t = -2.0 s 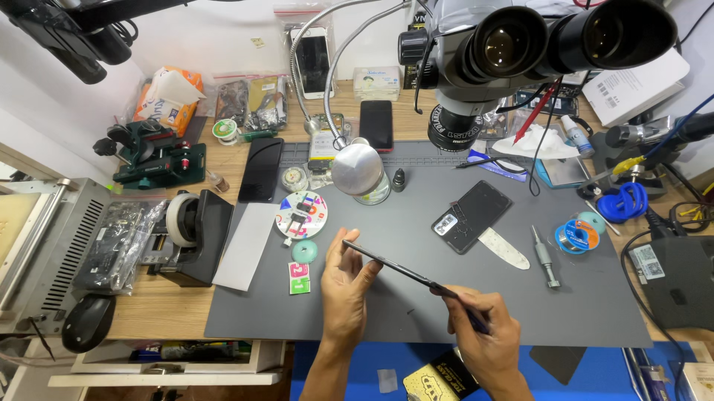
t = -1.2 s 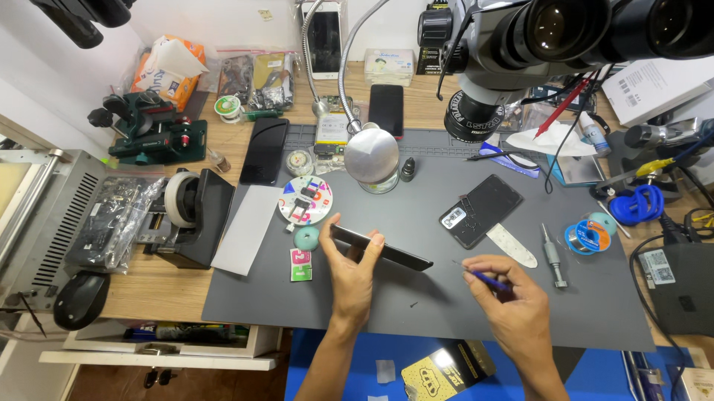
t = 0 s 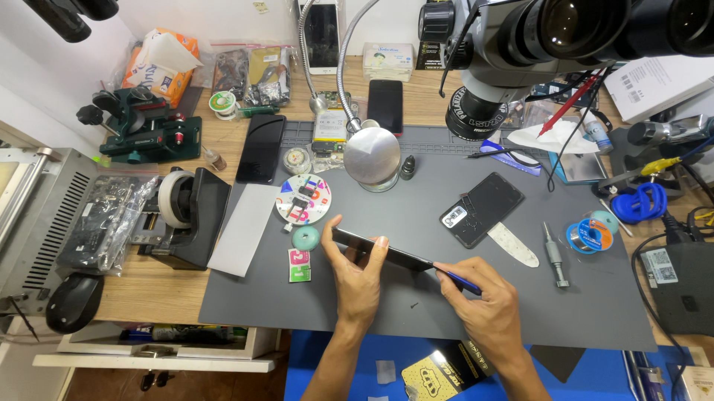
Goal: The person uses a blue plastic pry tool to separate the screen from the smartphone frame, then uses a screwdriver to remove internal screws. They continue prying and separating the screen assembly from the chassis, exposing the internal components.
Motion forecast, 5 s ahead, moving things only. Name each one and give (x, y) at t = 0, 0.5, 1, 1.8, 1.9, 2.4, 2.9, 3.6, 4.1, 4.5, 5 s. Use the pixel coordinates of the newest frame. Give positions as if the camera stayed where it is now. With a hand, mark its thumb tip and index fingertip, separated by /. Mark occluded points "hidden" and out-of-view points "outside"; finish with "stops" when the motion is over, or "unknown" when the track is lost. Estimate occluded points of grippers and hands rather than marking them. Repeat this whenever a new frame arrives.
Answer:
black smartphone without back cover: (382, 251) (398, 258) (401, 257) (391, 256) (389, 256) (387, 253) (387, 255) (388, 258) (420, 265) (434, 268) (432, 274)
blue pry tool: (461, 281) (496, 295) (491, 290) (491, 290) (494, 290) (476, 280) (473, 277) (469, 286) (511, 301) (480, 295) (460, 283)
left hand: (382, 248)/(343, 224) (373, 245)/(357, 232) (376, 245)/(366, 239) (374, 249)/(348, 237) (380, 249)/(340, 234) (385, 251)/(344, 231) (388, 253)/(345, 233) (389, 256)/(343, 238) (376, 259)/(394, 266) (409, 286)/(389, 274) (441, 322)/(432, 238)
right hand: (442, 283)/(437, 272) (463, 290)/(465, 286) (454, 280)/(454, 273) (458, 282)/(457, 274) (460, 282)/(457, 275) (453, 279)/(447, 274) (453, 277)/(446, 273) (449, 280)/(446, 274) (491, 292)/(492, 271) (432, 295)/(462, 246) (421, 314)/(425, 254)

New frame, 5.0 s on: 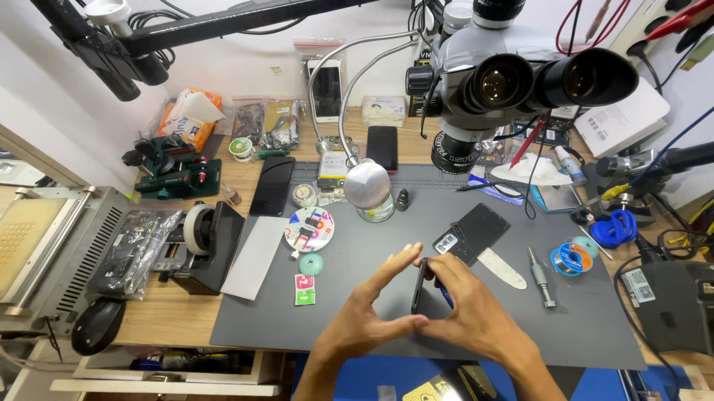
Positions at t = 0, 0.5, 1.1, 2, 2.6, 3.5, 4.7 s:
black smartphone without back cover: (422, 287) (413, 280) (415, 288) (406, 289) (406, 289) (407, 289) (414, 290)
blue pry tool: (445, 294) (488, 301) stops
left hand: (428, 326)/(419, 254) (422, 306)/(414, 246) (382, 304)/(397, 257) (377, 301)/(386, 257) (374, 300)/(388, 259) (381, 286)/(397, 258) (384, 297)/(387, 252)
right hand: (415, 328)/(417, 273) (455, 325)/(476, 266) (410, 320)/(419, 262) (410, 318)/(412, 265) (409, 317)/(417, 269) (408, 312)/(423, 269) (410, 314)/(424, 272)

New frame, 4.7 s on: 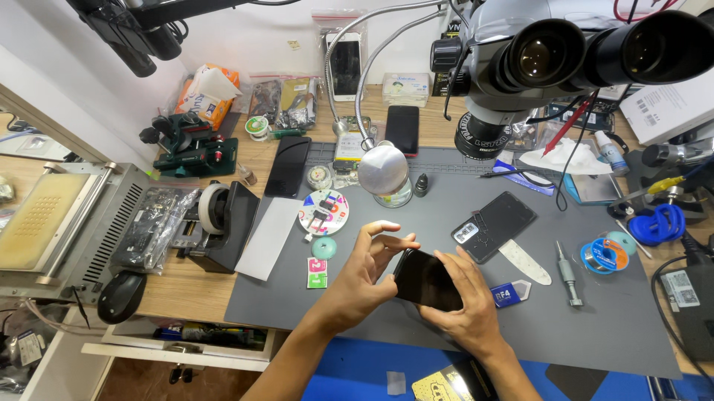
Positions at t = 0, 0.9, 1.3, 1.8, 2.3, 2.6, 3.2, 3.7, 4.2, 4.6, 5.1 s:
black smartphone without back cover: (428, 281) (434, 279) (451, 266) (413, 264) (414, 267) (404, 267) (411, 271) (424, 274) (430, 275) (425, 275) (425, 270)
blue pry tool: (508, 294) (508, 294) (508, 294) (508, 294) (513, 297) (504, 287) (494, 278) (489, 279) (491, 281) (527, 280) (478, 281)
left hand: (396, 287)/(401, 240) (406, 302)/(422, 264) (439, 316)/(403, 269) (446, 276)/(397, 239) (448, 292)/(403, 231) (438, 289)/(395, 236) (449, 286)/(397, 242) (458, 288)/(411, 243) (463, 285)/(419, 247) (457, 284)/(407, 239) (403, 251)/(396, 237)
right hand: (423, 304)/(440, 262) (420, 302)/(446, 261) (422, 287)/(473, 252) (448, 312)/(455, 280) (513, 315)/(509, 294) (499, 306)/(493, 278) (470, 286)/(477, 278) (467, 287)/(474, 280) (467, 288)/(477, 279) (496, 283)/(512, 275) (455, 287)/(459, 282)

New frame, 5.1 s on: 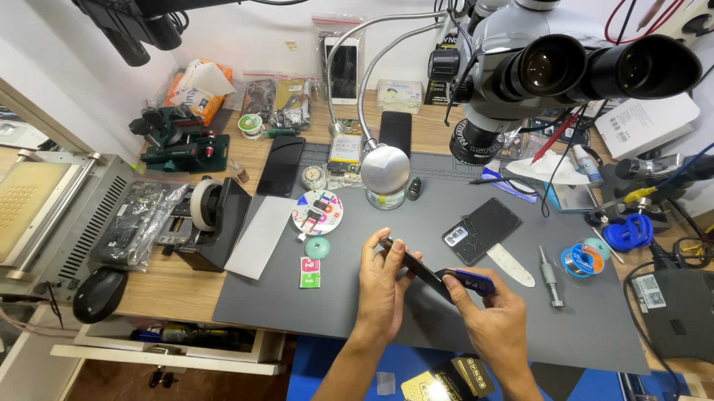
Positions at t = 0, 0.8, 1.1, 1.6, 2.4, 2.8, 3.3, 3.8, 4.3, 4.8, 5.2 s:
black smartphone without back cover: (419, 270) (408, 264) (408, 264) (410, 269) (412, 270) (413, 271) (412, 270) (428, 275) (442, 284) stops
blue pry tool: (470, 281) (482, 281) (482, 284) (484, 289) (483, 288) (486, 292) (461, 303) (509, 299) (522, 312) (530, 319) (523, 324)
left hand: (399, 251)/(390, 237) (447, 286)/(415, 243) (446, 283)/(416, 246) (452, 284)/(426, 254) (456, 285)/(437, 257) (460, 284)/(442, 259) (452, 284)/(444, 261) (472, 289)/(467, 268) (493, 304)/(488, 294) (494, 305)/(480, 295) (491, 305)/(480, 297)
right hand: (449, 286)/(452, 282) (458, 282)/(458, 280) (458, 284)/(460, 280) (459, 285)/(462, 281) (460, 283)/(464, 278) (463, 283)/(468, 281) (453, 287)/(460, 287) (487, 289)/(491, 291) (501, 306)/(502, 307) (506, 313)/(503, 312) (503, 315)/(504, 314)

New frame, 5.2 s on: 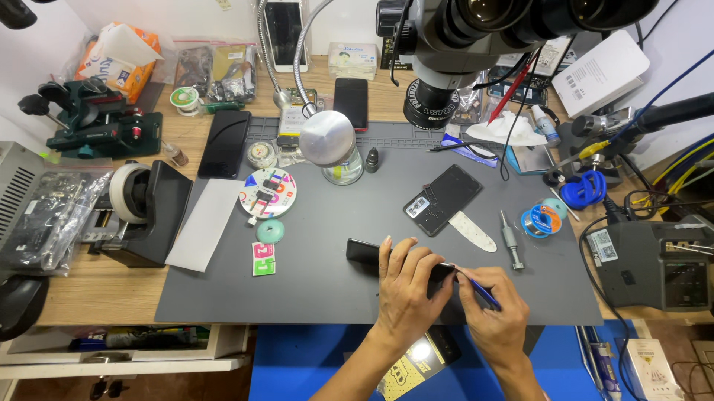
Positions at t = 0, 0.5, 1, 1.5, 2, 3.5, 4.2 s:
blue pry tool: (482, 291) (479, 286) (470, 290) (453, 297) (471, 293) (439, 302) (447, 293)
left hand: (450, 274)/(440, 266) (450, 276)/(441, 270) (451, 277)/(441, 271) (448, 280)/(442, 272) (448, 276)/(440, 271) (420, 271)/(412, 264) (412, 272)/(400, 265)
right hand: (463, 283)/(464, 281) (460, 284)/(461, 282) (461, 289)/(457, 280) (461, 299)/(450, 285) (462, 291)/(456, 284) (439, 294)/(432, 284) (436, 288)/(431, 283)

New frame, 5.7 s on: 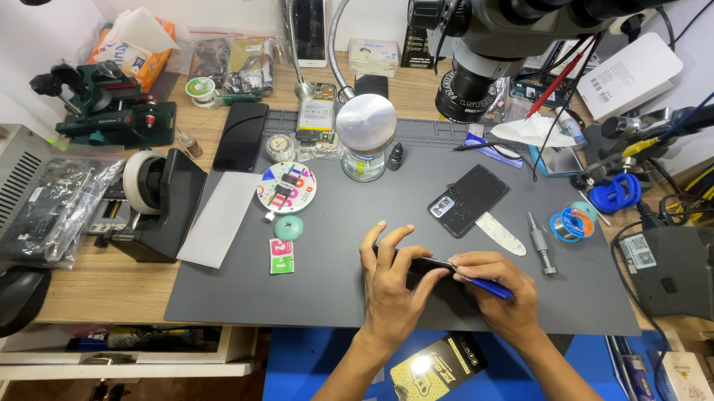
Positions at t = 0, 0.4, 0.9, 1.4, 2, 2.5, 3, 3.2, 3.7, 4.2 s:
blue pry tool: (486, 285) (464, 294) (474, 280) (459, 279) (453, 278) (440, 278) (442, 278) (429, 279) (451, 282) (431, 281)
left hand: (443, 272)/(429, 263) (437, 272)/(430, 265) (441, 271)/(420, 249) (430, 271)/(417, 258) (428, 270)/(402, 239) (426, 268)/(404, 258) stops
right hand: (461, 283)/(464, 281) (452, 285)/(450, 277) (451, 281)/(452, 272) (440, 272)/(438, 265) (434, 272)/(430, 266) (427, 268)/(422, 263) (428, 269)/(421, 263) (420, 265)/(414, 262) (438, 272)/(432, 266) (424, 266)/(417, 262)

